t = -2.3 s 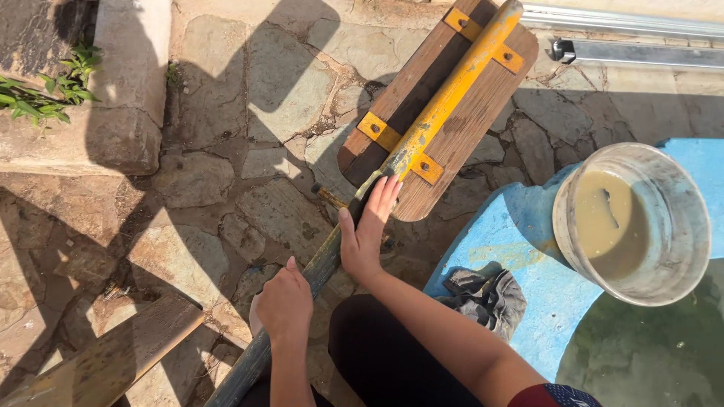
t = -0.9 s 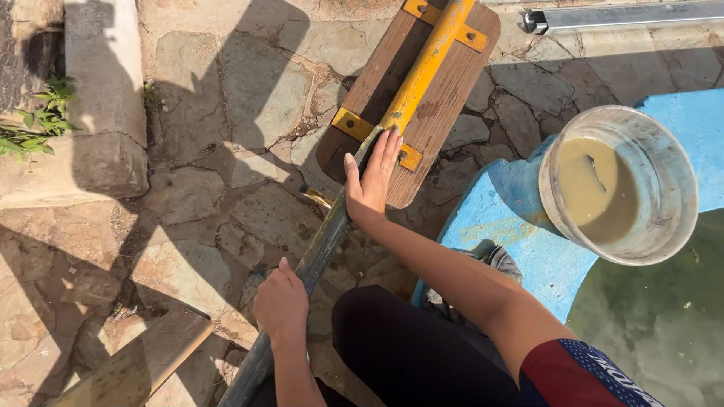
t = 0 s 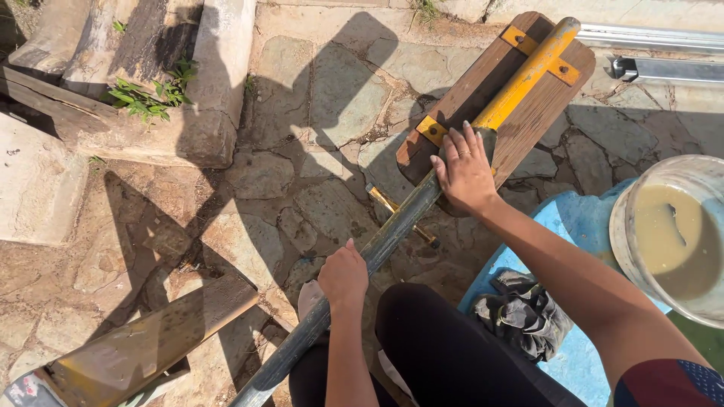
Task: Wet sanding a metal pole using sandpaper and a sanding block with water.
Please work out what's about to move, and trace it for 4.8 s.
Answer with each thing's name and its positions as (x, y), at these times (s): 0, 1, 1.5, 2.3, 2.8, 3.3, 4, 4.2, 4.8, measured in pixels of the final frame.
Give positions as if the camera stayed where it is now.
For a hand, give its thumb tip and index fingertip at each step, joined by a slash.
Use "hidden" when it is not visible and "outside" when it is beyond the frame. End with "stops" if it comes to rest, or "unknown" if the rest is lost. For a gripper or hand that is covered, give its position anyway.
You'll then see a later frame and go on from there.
dark sandpaper sheet: (472, 145) (455, 166) (442, 167) (456, 147) (458, 152) (422, 199) (431, 184) (427, 192) (437, 183)
metal seesaw pole with wooden seat: (415, 206) (408, 214) (406, 215) (406, 216) (410, 213) (395, 232) stops
left hand: (348, 243)/(355, 272) (351, 241)/(360, 271) (352, 241)/(359, 271) (348, 242)/(354, 270) (351, 240)/(359, 271) (357, 235)/(367, 265) (361, 233)/(373, 262) (361, 233)/(371, 261) (355, 242)/(361, 274)
right hand: (429, 157)/(443, 139) (415, 187)/(421, 172) (411, 182)/(418, 167) (436, 150)/(478, 134) (427, 164)/(439, 141) (397, 219)/(394, 207) (411, 192)/(414, 178) (401, 212)/(407, 188) (418, 182)/(458, 166)

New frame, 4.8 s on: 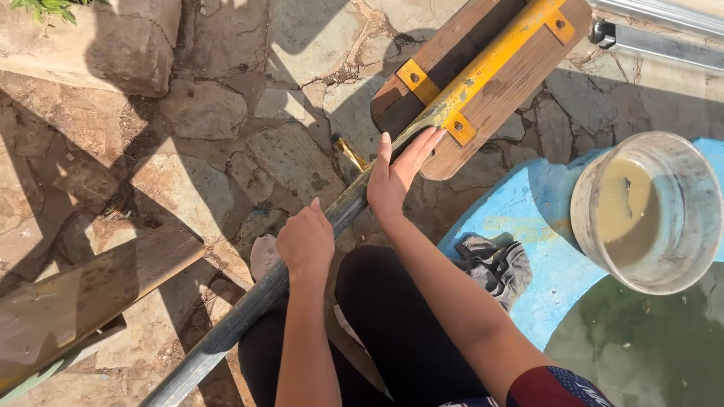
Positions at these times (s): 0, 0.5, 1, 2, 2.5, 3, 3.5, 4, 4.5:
dark sandpaper sheet: (409, 142) (400, 146) (444, 99) (409, 128) (416, 131) (421, 124) (388, 153) (443, 87) (435, 103)
metal seesaw pole with wooden seat: (358, 194) (340, 198) (364, 178) (356, 187) (356, 187) (358, 185) (347, 197) (373, 171) (369, 173)
left hand: (313, 202)/(317, 236) (301, 201)/(306, 229) (295, 207)/(305, 234) (297, 204)/(304, 234) (299, 202)/(307, 233) stops
right hand: (389, 139)/(435, 125) (362, 155)/(410, 130) (411, 106)/(459, 85) (381, 139)/(416, 111) (394, 133)/(433, 114) (399, 126)/(443, 116) (364, 157)/(412, 136) (416, 89)/(449, 63) (409, 104)/(443, 74)

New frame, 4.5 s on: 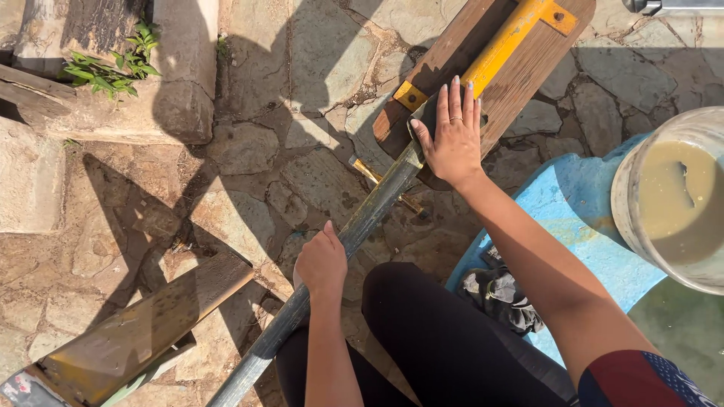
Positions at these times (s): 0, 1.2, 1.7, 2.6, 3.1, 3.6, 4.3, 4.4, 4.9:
dark sandpaper sheet: (438, 116) (230, 186) (208, 246) (235, 226) (226, 236) (281, 274) (539, 287) (582, 278) (661, 196)
gray rag with green trim: (500, 296) (445, 264) (349, 213) (429, 121) (334, 256) (510, 274) (522, 281) stops
metal seesaw pole with wooden seat: (388, 190) (373, 196) stops
left hand: (325, 225)/(333, 252) (253, 207)/(254, 199) (229, 260)/(227, 257) (257, 248)/(258, 245) (243, 253)/(242, 249) (289, 304)/(284, 288) (508, 305)/(506, 293) (525, 306)/(503, 276) (359, 373)/(339, 358)
right hand: (411, 123)/(443, 87) (444, 251)/(445, 234) (326, 241)/(329, 220) (410, 135)/(429, 106) (300, 292)/(342, 244) (535, 271)/(531, 224) (575, 315)/(568, 295) (609, 294)/(606, 280) (662, 222)/(658, 211)

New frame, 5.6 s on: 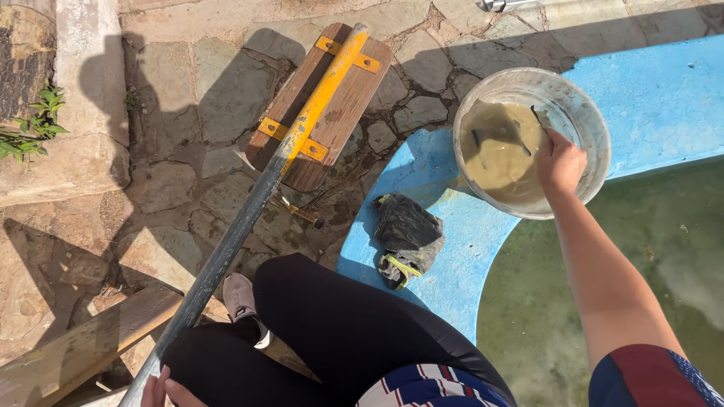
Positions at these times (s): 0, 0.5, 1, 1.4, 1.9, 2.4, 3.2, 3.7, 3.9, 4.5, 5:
dark sandpaper sheet: (541, 127) (511, 161) (503, 159) (500, 157) (520, 154) (513, 147) (518, 142) (520, 145) (534, 130) (528, 154) (511, 151)
left hand: (169, 382)/(150, 378) (190, 352)/(174, 346) (189, 352)/(174, 347) (189, 349)/(174, 345) (188, 350)/(174, 345) stops
right hand: (548, 140)/(541, 132) (514, 179)/(517, 162) (498, 180)/(510, 165) (485, 178)/(500, 167) (501, 175)/(505, 176) (509, 175)/(507, 175) (507, 172)/(500, 162) (545, 154)/(540, 152) (558, 137)/(553, 128) (517, 183)/(510, 183) (533, 145)/(525, 139)

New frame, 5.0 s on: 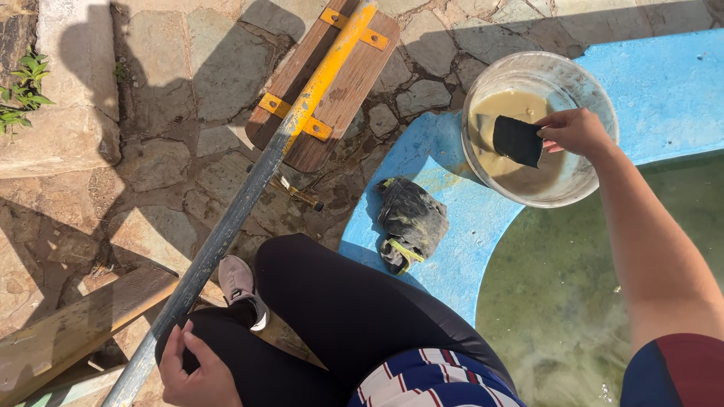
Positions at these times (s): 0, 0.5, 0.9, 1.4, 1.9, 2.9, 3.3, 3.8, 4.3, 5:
dark sandpaper sheet: (518, 140) (561, 109) (530, 148) (527, 150) (527, 150) (531, 154) (574, 98) (592, 61) (571, 119) (558, 131)
left hand: (183, 334)/(176, 328) (177, 342)/(172, 335) (180, 341)/(174, 334) (179, 342)/(175, 335) (178, 344)/(174, 337) (178, 344)/(169, 338) (175, 345)/(168, 338) (176, 344)/(169, 337) (177, 345)/(168, 336) (179, 344)/(161, 339)
right hand: (542, 135)/(533, 128) (589, 112)/(581, 103) (523, 173)/(511, 167) (508, 174)/(505, 173) (511, 177)/(505, 172) (556, 153)/(545, 144) (616, 95)/(607, 86) (637, 77)/(633, 66) (604, 123)/(600, 112) (587, 128)/(586, 121)

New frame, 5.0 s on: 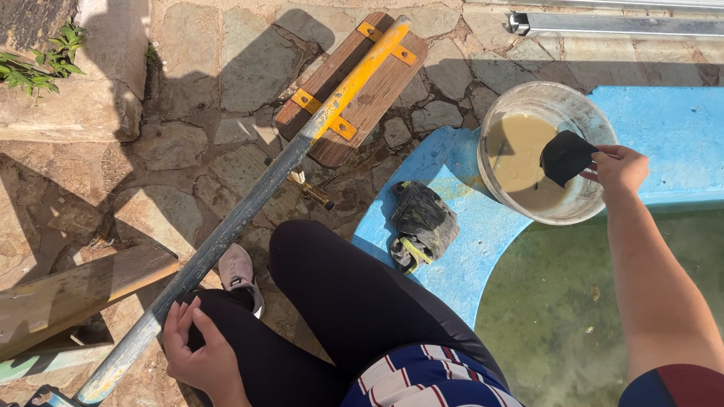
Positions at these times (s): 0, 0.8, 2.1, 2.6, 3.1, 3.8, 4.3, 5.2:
dark sandpaper sheet: (567, 157) (562, 162) (304, 122) (317, 101) (315, 79) (294, 111) (330, 51) (290, 112)
metal seesaw pole with wooden seat: (279, 170) (279, 170) (291, 182) (299, 158) (294, 137) (273, 166) (302, 125) (272, 152)
left hand: (193, 311)/(176, 303) (227, 297)/(213, 286) (281, 229)/(260, 228) (283, 213)/(254, 221) (271, 205)/(232, 199) (263, 215)/(220, 187) (264, 219)/(224, 194) (339, 135)/(291, 90)
right hand: (594, 157)/(593, 150) (595, 160)/(581, 152) (289, 151)/(291, 130) (301, 122)/(316, 94) (292, 100)/(318, 78) (262, 158)/(299, 92) (293, 97)/(324, 51) (413, 131)/(402, 100)

